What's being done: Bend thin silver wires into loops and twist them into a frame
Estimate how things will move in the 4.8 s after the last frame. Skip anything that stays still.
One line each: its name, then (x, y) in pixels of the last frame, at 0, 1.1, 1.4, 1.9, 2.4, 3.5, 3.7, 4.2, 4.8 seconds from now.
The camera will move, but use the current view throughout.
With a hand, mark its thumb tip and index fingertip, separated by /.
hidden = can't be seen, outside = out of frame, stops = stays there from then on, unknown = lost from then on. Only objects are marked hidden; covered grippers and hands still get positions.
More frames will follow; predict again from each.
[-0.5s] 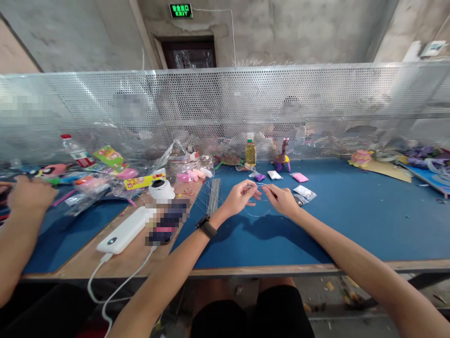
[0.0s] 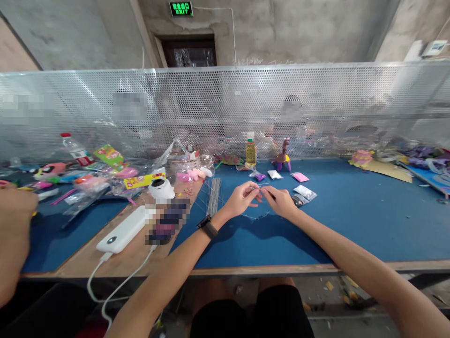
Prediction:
right hand: (263, 192)/(258, 193) (265, 189)/(261, 191) (266, 188)/(263, 190) (265, 189)/(262, 192) (265, 189)/(263, 192) (265, 186)/(260, 193) (265, 187)/(261, 197) (262, 192)/(268, 207) (263, 191)/(258, 187)

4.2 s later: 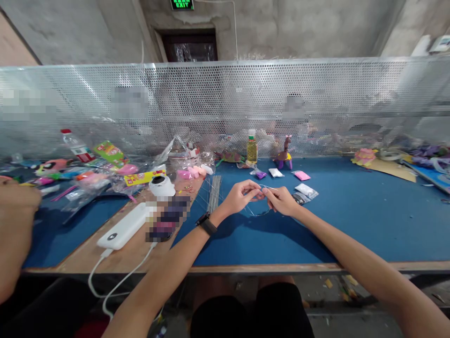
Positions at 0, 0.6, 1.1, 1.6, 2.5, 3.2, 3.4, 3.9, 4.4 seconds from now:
right hand: (263, 190)/(269, 205) (265, 189)/(259, 185) (265, 189)/(260, 186) (261, 189)/(261, 194) (261, 189)/(264, 200) (258, 190)/(268, 201) (258, 189)/(269, 201) (257, 190)/(267, 201) (256, 194)/(260, 199)

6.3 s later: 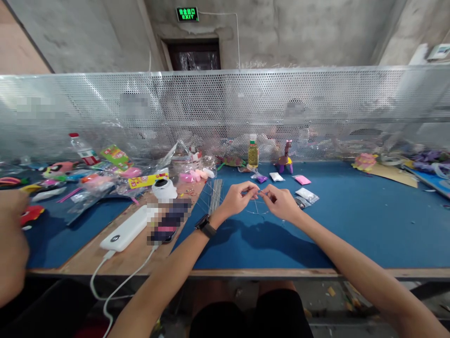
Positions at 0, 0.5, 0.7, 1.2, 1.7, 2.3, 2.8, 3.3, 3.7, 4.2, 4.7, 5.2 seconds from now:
right hand: (261, 195)/(262, 198) (261, 193)/(263, 197) (262, 192)/(259, 196) (262, 193)/(256, 192) (262, 193)/(256, 189) (261, 189)/(259, 191) (261, 188)/(261, 193) (261, 191)/(259, 193) stops

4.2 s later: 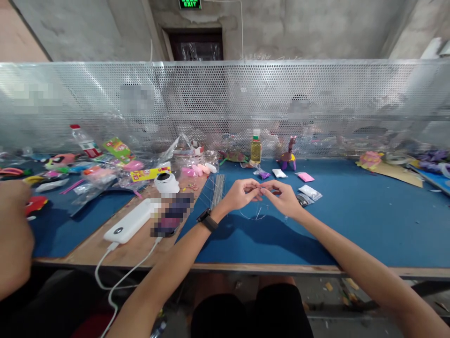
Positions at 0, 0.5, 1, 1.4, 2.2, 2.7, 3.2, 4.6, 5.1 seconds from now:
left hand: (264, 191)/(261, 191) (264, 191)/(262, 192) (264, 191)/(262, 192) (264, 190)/(262, 190) (264, 189)/(262, 191) (263, 189)/(260, 190) (262, 186)/(259, 185) (257, 183)/(255, 184) (259, 186)/(258, 187)
right hand: (262, 190)/(260, 188) (262, 191)/(261, 190) (262, 189)/(261, 191) (265, 192)/(259, 192) (263, 189)/(266, 194) (263, 187)/(262, 193) (266, 183)/(261, 193) (262, 204)/(261, 206) (259, 210)/(258, 212)

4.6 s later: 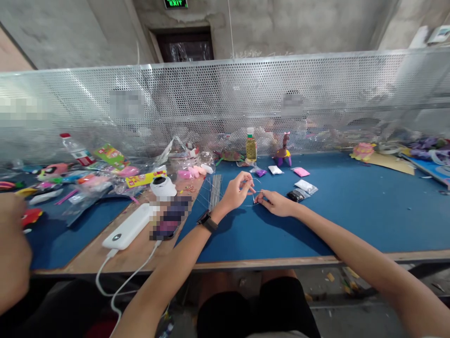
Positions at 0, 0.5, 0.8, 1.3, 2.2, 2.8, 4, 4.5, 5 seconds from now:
right hand: (259, 201)/(258, 204) (257, 207)/(256, 210) (260, 207)/(252, 209) (260, 207)/(253, 208) (259, 187)/(257, 193) (261, 189)/(261, 197) (254, 184)/(256, 189) (255, 186)/(258, 190) (255, 188)/(257, 190)

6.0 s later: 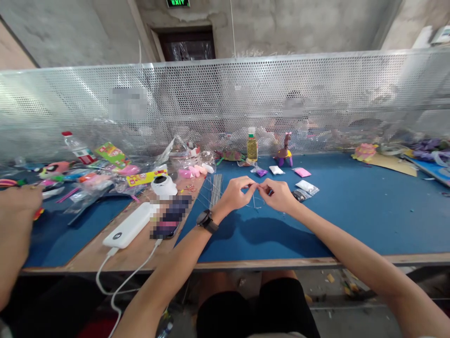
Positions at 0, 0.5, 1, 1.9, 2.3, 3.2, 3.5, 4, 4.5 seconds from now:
right hand: (259, 189)/(262, 194) (261, 188)/(261, 194) (261, 186)/(263, 193) (259, 186)/(260, 191) (260, 182)/(264, 192) (260, 184)/(259, 187) stops

